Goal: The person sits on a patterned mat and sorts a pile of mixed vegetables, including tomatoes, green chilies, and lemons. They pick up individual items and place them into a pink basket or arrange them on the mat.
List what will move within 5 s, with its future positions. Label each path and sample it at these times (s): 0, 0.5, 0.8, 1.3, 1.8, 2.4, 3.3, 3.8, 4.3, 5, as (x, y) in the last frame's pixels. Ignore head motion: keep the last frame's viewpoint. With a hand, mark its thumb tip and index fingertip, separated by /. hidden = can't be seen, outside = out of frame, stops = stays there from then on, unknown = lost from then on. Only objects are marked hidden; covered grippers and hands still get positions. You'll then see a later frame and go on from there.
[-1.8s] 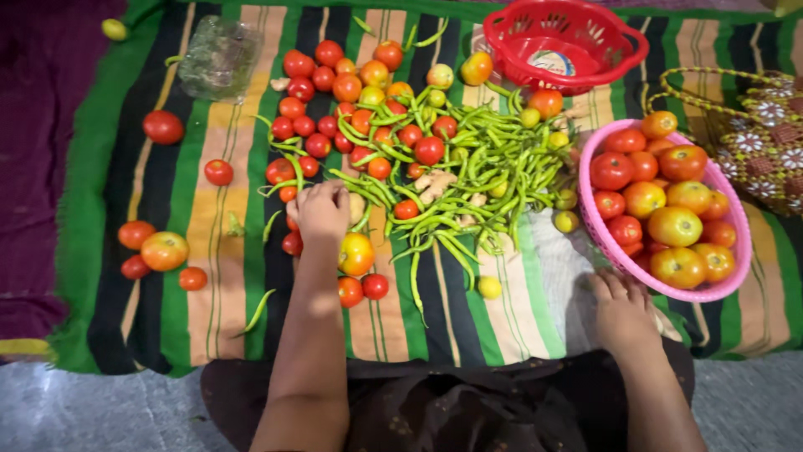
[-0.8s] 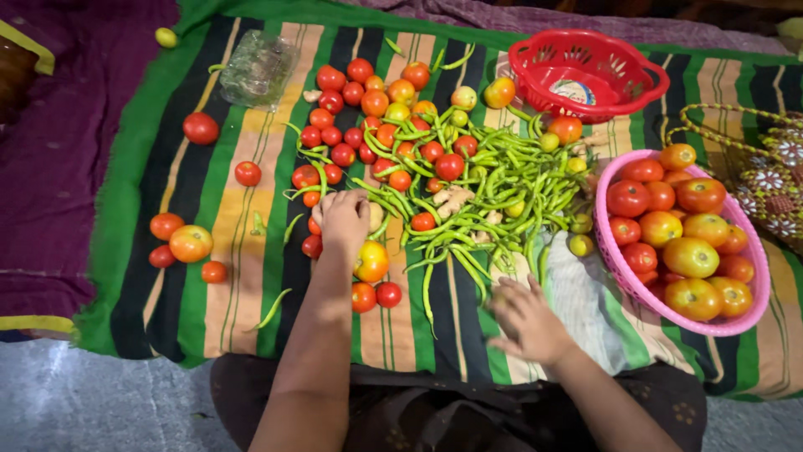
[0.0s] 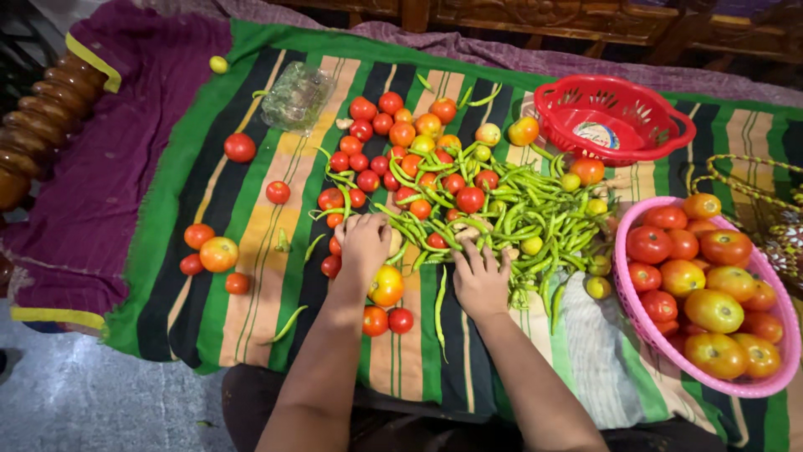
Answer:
clear plastic box of greens: (296, 97) (296, 97) (296, 97) (296, 97) (301, 91) (290, 140) stops
yellow-orange tomato: (401, 133) (401, 133) (401, 133) (401, 133) (401, 133) (401, 133) (401, 133) (406, 125) (512, 224) (645, 311)
left hand: (388, 229)/(385, 221) (357, 174)/(353, 167) (338, 153)/(331, 140) (311, 145)/(307, 140) (324, 132)/(323, 128) (251, 144)/(232, 138) (392, 141)/(409, 122) (403, 150)/(401, 119) (522, 245)/(507, 208) (616, 297)/(624, 285)
right hand: (460, 269)/(456, 250) (465, 272)/(460, 255) (465, 271)/(459, 256) (463, 274)/(458, 262) (462, 276)/(459, 267) (467, 275)/(464, 266) (462, 282)/(463, 269) (464, 281)/(465, 271) (497, 281)/(507, 271) (606, 310)/(657, 289)

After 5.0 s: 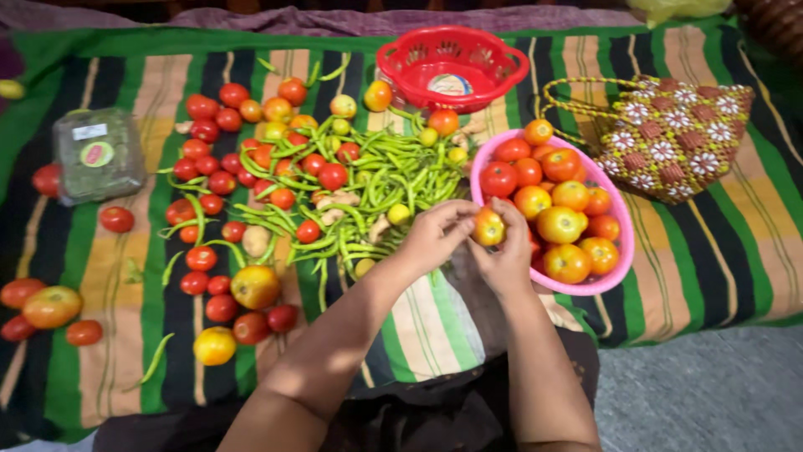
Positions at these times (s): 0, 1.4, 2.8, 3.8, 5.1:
yellow-orange tomato: (488, 227) (606, 198) stops
left hand: (472, 223)/(477, 211) (481, 261)/(506, 240) (496, 248)/(508, 240) (486, 269)/(510, 257) (346, 207)/(346, 196)
right hand: (469, 237)/(500, 207) (642, 246)/(663, 229) (646, 251)/(642, 244) (528, 224)/(531, 210) (421, 257)/(421, 241)

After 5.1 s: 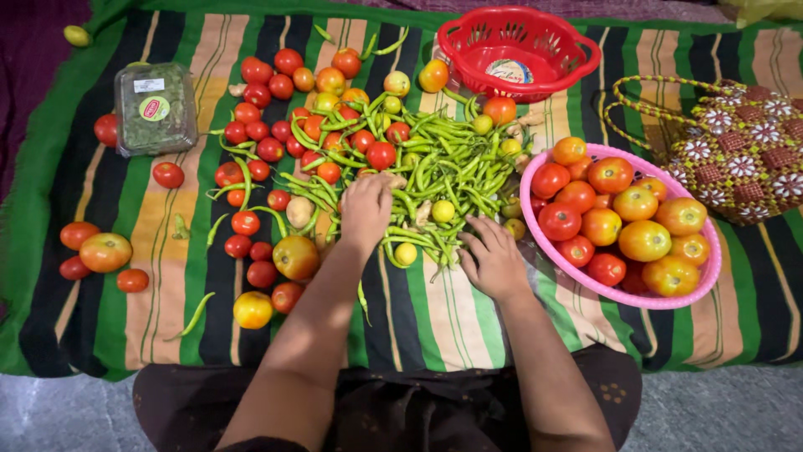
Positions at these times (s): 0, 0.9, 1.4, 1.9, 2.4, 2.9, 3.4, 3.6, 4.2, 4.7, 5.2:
large red tomato: (381, 154) (457, 198) (509, 221) (667, 271) (643, 279) stops
small orange-red tomato: (348, 207) (348, 207) (348, 207) (348, 207) (348, 207) (348, 207) (350, 200) (360, 194) (510, 225) (524, 207) (542, 197)
left hand: (387, 190)/(388, 179) (456, 217)/(452, 181) (467, 234)/(482, 206) (472, 239)/(487, 222) (473, 237)/(487, 221) (424, 214)/(439, 203) (356, 212)/(348, 184) (365, 207)/(360, 195) (493, 250)/(499, 209) (517, 224)/(518, 191) (534, 212)/(535, 180)
right hand: (460, 252)/(462, 235) (471, 242)/(484, 221) (493, 236)/(524, 207) (646, 284)/(700, 261) (626, 297)/(653, 264) (497, 243)/(501, 229) (478, 244)/(477, 235) (479, 246)/(478, 235) (500, 243)/(521, 214) (532, 232)/(538, 220) (574, 232)/(589, 221)

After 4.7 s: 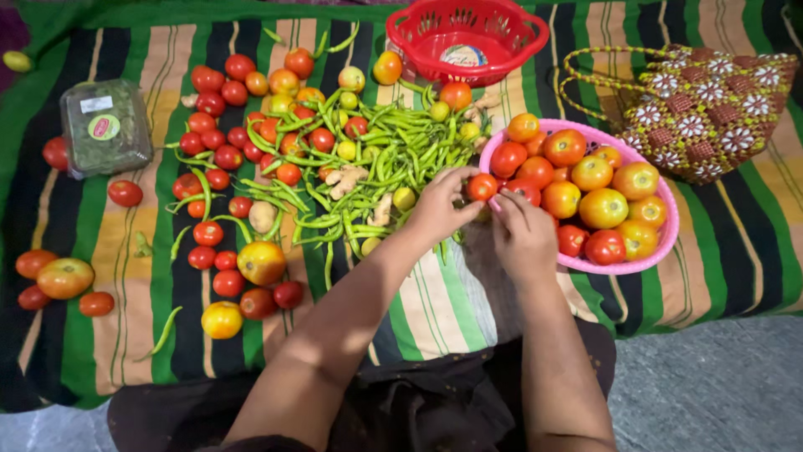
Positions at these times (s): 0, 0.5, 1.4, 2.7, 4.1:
small orange-red tomato: (483, 187) (502, 176) (502, 169) stops
orange-red tomato: (292, 144) (292, 144) (292, 144) (301, 145) (546, 183)
left hand: (481, 206)/(479, 172) (499, 192)/(497, 161) (325, 175)/(321, 164) (306, 160)/(296, 135) (434, 213)/(430, 186)
right hand: (494, 210)/(497, 198) (535, 206)/(547, 194) (429, 239)/(424, 226) (432, 240)/(430, 232) (532, 199)/(559, 168)

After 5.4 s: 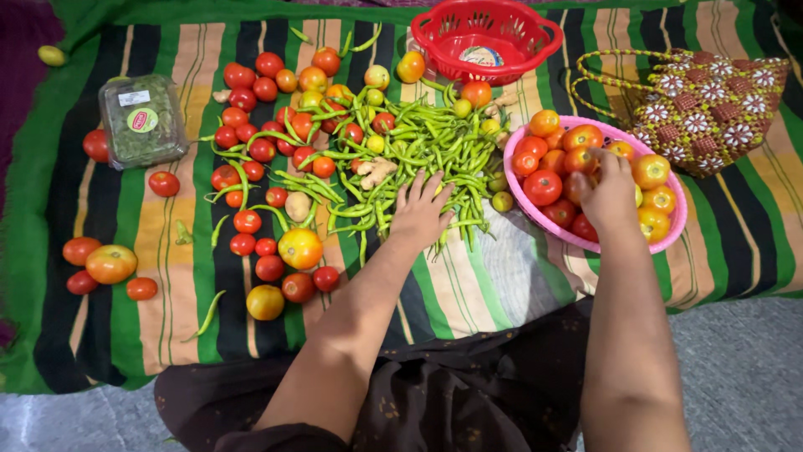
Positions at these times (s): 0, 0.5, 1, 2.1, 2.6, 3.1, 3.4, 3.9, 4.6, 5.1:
small orange tomato: (324, 166) (324, 166) (326, 165) (379, 172) (419, 192) (431, 197) (515, 185) (594, 199) (597, 200) (587, 192)
left hand: (451, 215)/(450, 183) (442, 206)/(441, 177) (323, 170)/(319, 155) (382, 187)/(376, 151) (419, 209)/(411, 183) (417, 213)/(416, 185) (413, 209)/(422, 194) (409, 211)/(421, 195) (410, 212)/(421, 197) (392, 197)/(396, 182)
right hand: (577, 177)/(594, 150) (473, 190)/(487, 164) (421, 208)/(427, 187) (426, 210)/(432, 189) (422, 209)/(431, 183) (426, 209)/(452, 193) (508, 200)/(545, 184) (585, 214)/(619, 190) (578, 216)/(612, 196) (503, 205)/(519, 190)

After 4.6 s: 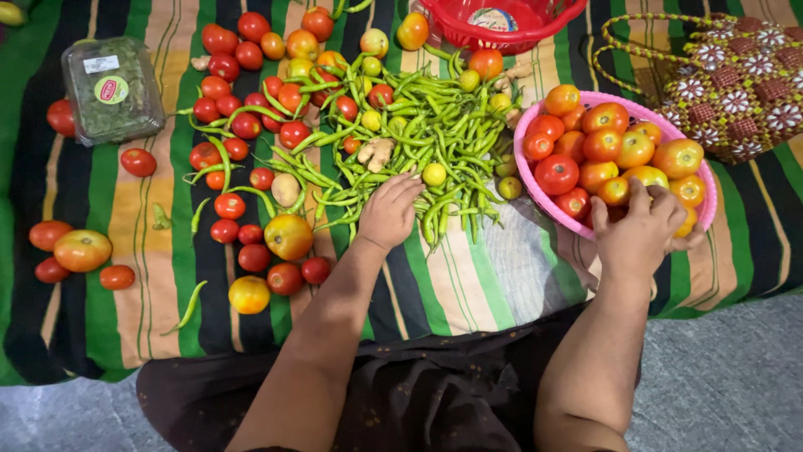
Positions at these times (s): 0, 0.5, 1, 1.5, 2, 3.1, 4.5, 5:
small red tomato: (316, 270) (316, 270) (316, 270) (312, 259) (413, 224) (515, 180) (582, 166) (574, 164)
left hand: (409, 202)/(421, 185) (388, 185)/(394, 168) (362, 168)/(362, 155) (294, 203)/(286, 192) (382, 228)/(383, 195) (456, 215)/(459, 188) (451, 216)/(461, 197) (439, 207)/(446, 190)
right hand: (592, 207)/(631, 186) (512, 197)/(530, 181) (430, 226)/(430, 211) (335, 279)/(327, 255) (432, 218)/(421, 208) (505, 198)/(533, 172) (567, 186)/(602, 164) (462, 209)/(466, 192)

